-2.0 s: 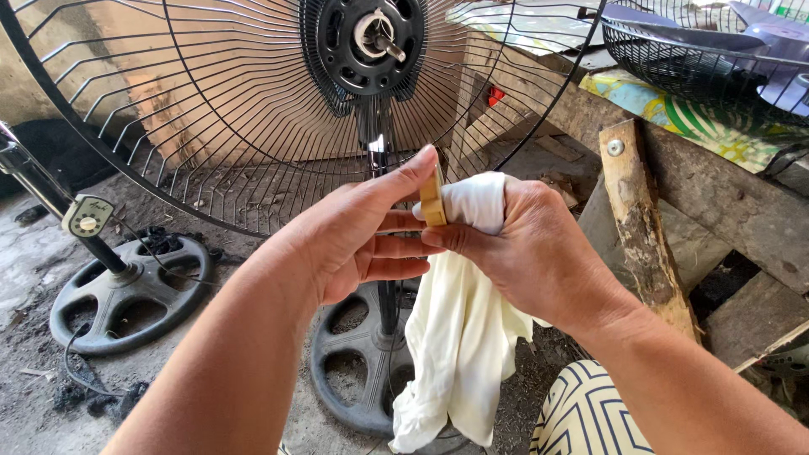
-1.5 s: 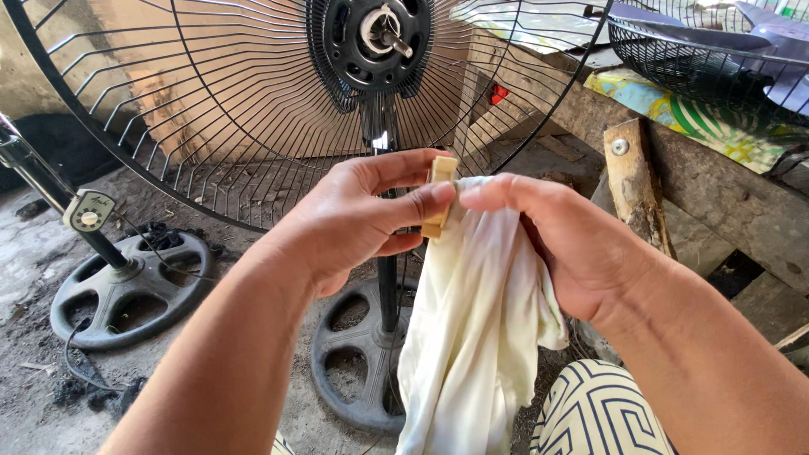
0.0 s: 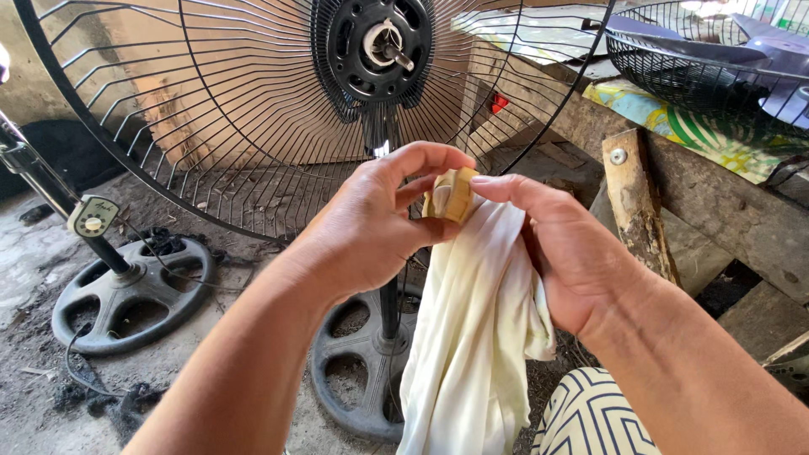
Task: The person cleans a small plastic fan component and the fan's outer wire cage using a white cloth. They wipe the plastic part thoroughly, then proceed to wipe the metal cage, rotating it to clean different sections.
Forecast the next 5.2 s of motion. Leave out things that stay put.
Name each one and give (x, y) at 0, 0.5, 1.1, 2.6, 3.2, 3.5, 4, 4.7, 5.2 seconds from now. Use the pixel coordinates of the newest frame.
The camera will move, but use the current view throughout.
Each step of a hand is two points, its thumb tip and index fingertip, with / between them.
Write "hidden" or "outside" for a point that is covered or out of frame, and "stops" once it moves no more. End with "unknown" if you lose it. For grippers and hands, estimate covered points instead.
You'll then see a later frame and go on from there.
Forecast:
cream plastic lock ring: (451, 196) (458, 171) (450, 158) (429, 179) (444, 164) (441, 154) (423, 182) (441, 150) (418, 166)
white cloth: (474, 322) (464, 306) (467, 303) (443, 331) (451, 311) (456, 307) (437, 317) (455, 307) (441, 317)
left hand: (469, 233)/(485, 163) (453, 167)/(448, 119) (409, 133)/(437, 153) (425, 149)/(402, 168) (479, 173)/(455, 121) (456, 156)/(448, 125) (418, 121)/(452, 182) (470, 161)/(438, 107) (391, 100)/(433, 192)
right hand: (485, 184)/(460, 199) (470, 190)/(449, 189) (492, 176)/(470, 176) (437, 239)/(433, 207) (444, 199)/(439, 208) (444, 196)/(435, 200) (424, 242)/(434, 218) (450, 199)/(443, 204) (423, 238)/(419, 225)

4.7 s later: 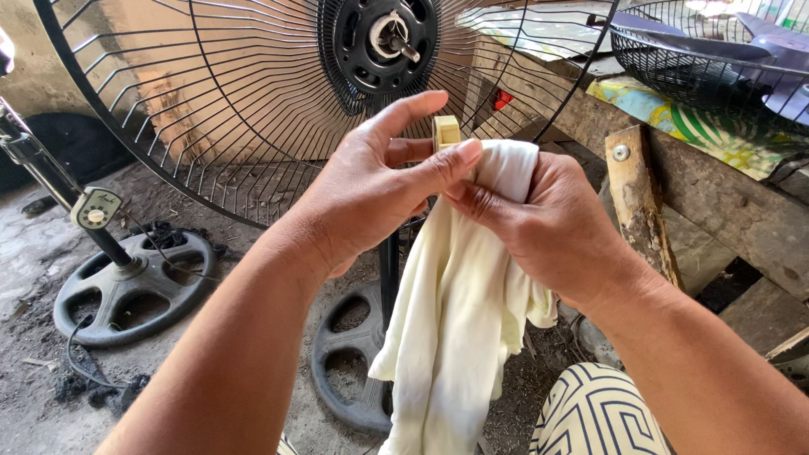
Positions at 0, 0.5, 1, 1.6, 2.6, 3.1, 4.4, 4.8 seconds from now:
cream plastic lock ring: (446, 142) (423, 158) (422, 203) (420, 188) (440, 174) (440, 152) stops
white cloth: (458, 297) (444, 307) (462, 320) (456, 331) (486, 298) (473, 299) (473, 300) (464, 303)
left hand: (476, 152)/(443, 100) (398, 91)/(437, 185) (406, 143)/(432, 228) (405, 130)/(423, 216) (433, 129)/(438, 155) (422, 107)/(438, 149) (420, 122)/(467, 148) (415, 118)/(463, 152)
right hand: (454, 191)/(448, 195) (428, 228)/(423, 216) (460, 219)/(444, 203) (443, 248)/(421, 218) (472, 196)/(443, 190) (463, 218)/(437, 205) (485, 187)/(467, 126) (479, 184)/(454, 125)

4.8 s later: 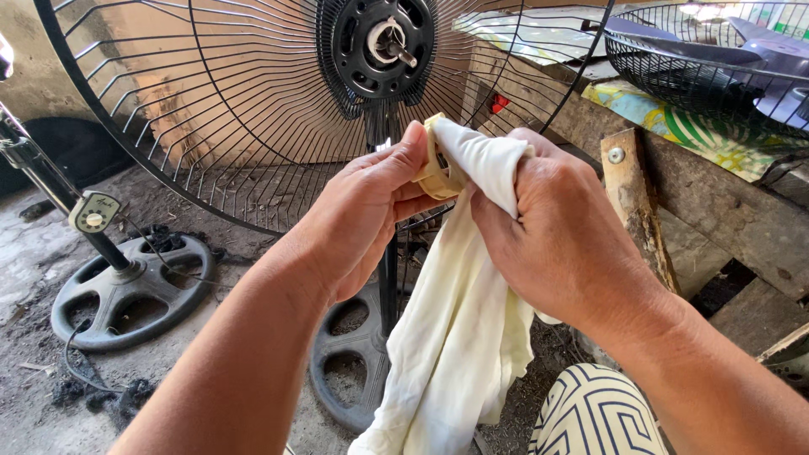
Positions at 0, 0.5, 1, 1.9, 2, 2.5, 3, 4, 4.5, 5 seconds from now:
cream plastic lock ring: (439, 158) (432, 133) (424, 123) (434, 146) (438, 144) (447, 134) (445, 124) (447, 121) (437, 117) (486, 106)
white cloth: (461, 303) (479, 306) (441, 309) (486, 305) (488, 297) (468, 285) (468, 283) (471, 287) (479, 289) (494, 286)
left hand: (413, 122)/(460, 155) (394, 102)/(451, 134) (389, 96)/(450, 130) (461, 167)/(436, 171) (471, 156)/(443, 159) (476, 147)/(450, 150) (484, 128)/(469, 139) (474, 104)/(476, 115) (462, 102)/(460, 106) (510, 94)/(508, 94)
right hand: (476, 187)/(451, 128) (479, 195)/(476, 135) (439, 201)/(426, 150) (468, 172)/(464, 123) (479, 168)/(467, 114) (487, 157)/(477, 97) (478, 166)/(480, 151) (489, 163)/(480, 163) (473, 163)/(465, 165) (500, 163)/(489, 153)

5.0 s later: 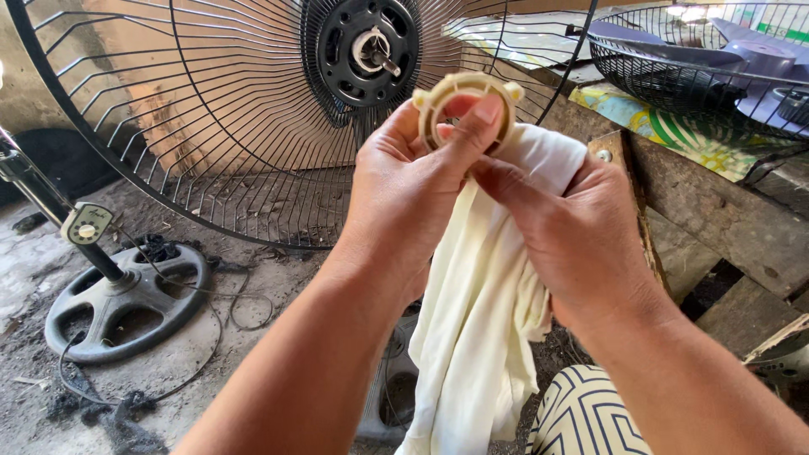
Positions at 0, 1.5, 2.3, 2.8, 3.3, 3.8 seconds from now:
cream plastic lock ring: (466, 114) (443, 146) (457, 140) (464, 145) (458, 135) (441, 135)
white cloth: (480, 291) (471, 295) (485, 281) (479, 283) (474, 292) (466, 301)
left hand: (488, 102)/(488, 101) (464, 150)/(453, 131) (471, 148)/(458, 137) (475, 143)/(481, 137) (415, 118)/(457, 141) (419, 125)/(438, 141)
right hand: (483, 169)/(472, 160) (497, 173)/(494, 157) (486, 159)/(484, 167) (491, 144)/(504, 128) (494, 138)/(487, 127) (482, 153)/(485, 142)

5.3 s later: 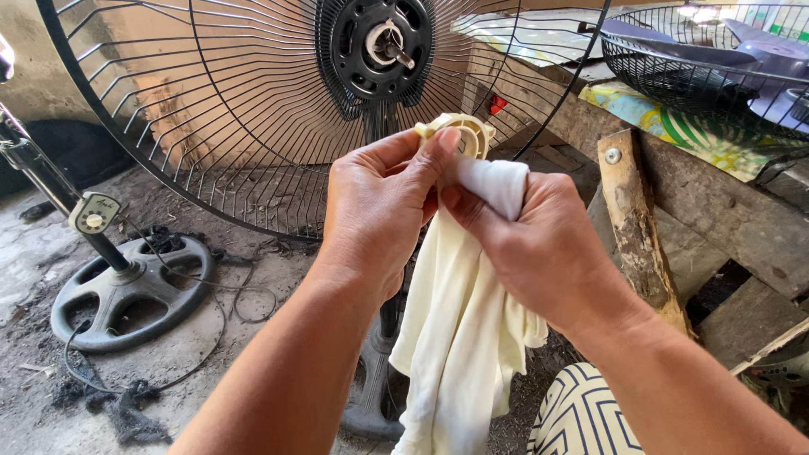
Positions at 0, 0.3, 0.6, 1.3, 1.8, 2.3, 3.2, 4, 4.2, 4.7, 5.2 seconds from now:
cream plastic lock ring: (458, 142) (476, 133) (522, 119) (737, 53) outside outside outside outside stops
white cloth: (461, 310) (470, 306) (497, 292) (673, 236) (754, 207) (749, 194) (712, 234) (664, 252) (655, 243) (636, 209) (496, 196)
left hand: (452, 129)/(459, 133) (458, 118)/(476, 139) (515, 121)/(529, 111) (761, 73)/(740, 45) outside outside/(802, 63) (796, 96)/(751, 116) (748, 123)/(784, 120) (752, 98)/(784, 87) (682, 82)/(668, 78) (504, 47)/(533, 87)
right hand: (446, 194)/(430, 192) (455, 195)/(449, 192) (514, 153)/(504, 152) (749, 93)/(743, 94) outside outside outside (791, 135)/(770, 113) (800, 114)/(772, 99) (751, 62)/(716, 55) (582, 83)/(559, 82)

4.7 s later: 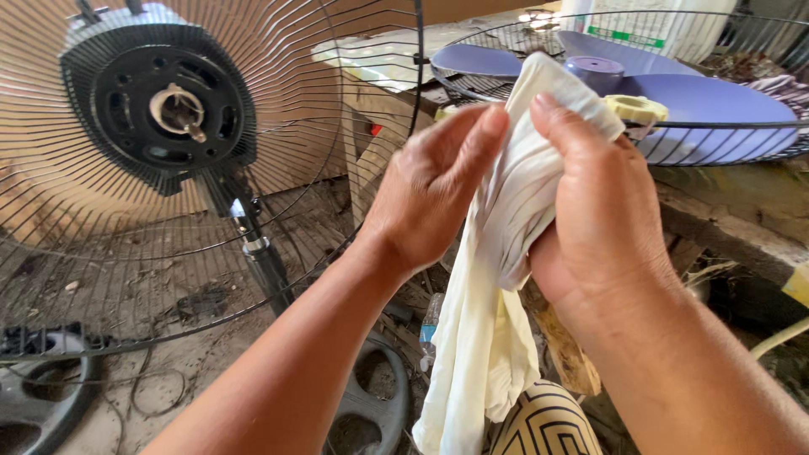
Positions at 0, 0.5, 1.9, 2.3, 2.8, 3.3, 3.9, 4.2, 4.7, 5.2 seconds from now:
white cloth: (493, 246) (358, 260) (247, 269) (203, 235) (209, 267) (221, 313) (140, 389) (180, 388) (213, 393) outside
black wire rear fan cage: (173, 109) (173, 109) hidden (138, 96) (185, 97) (184, 101) (196, 106) (214, 112) (210, 86) (311, 57)
left hand: (498, 126)/(496, 112) (324, 105)/(370, 139) unknown
right hand: (549, 102)/(525, 92) (408, 137)/(392, 132) outside outside (7, 231)/outside (183, 214)/(125, 128) (63, 296)/outside (131, 290)/(15, 235) (172, 267)/(61, 217) (31, 337)/outside

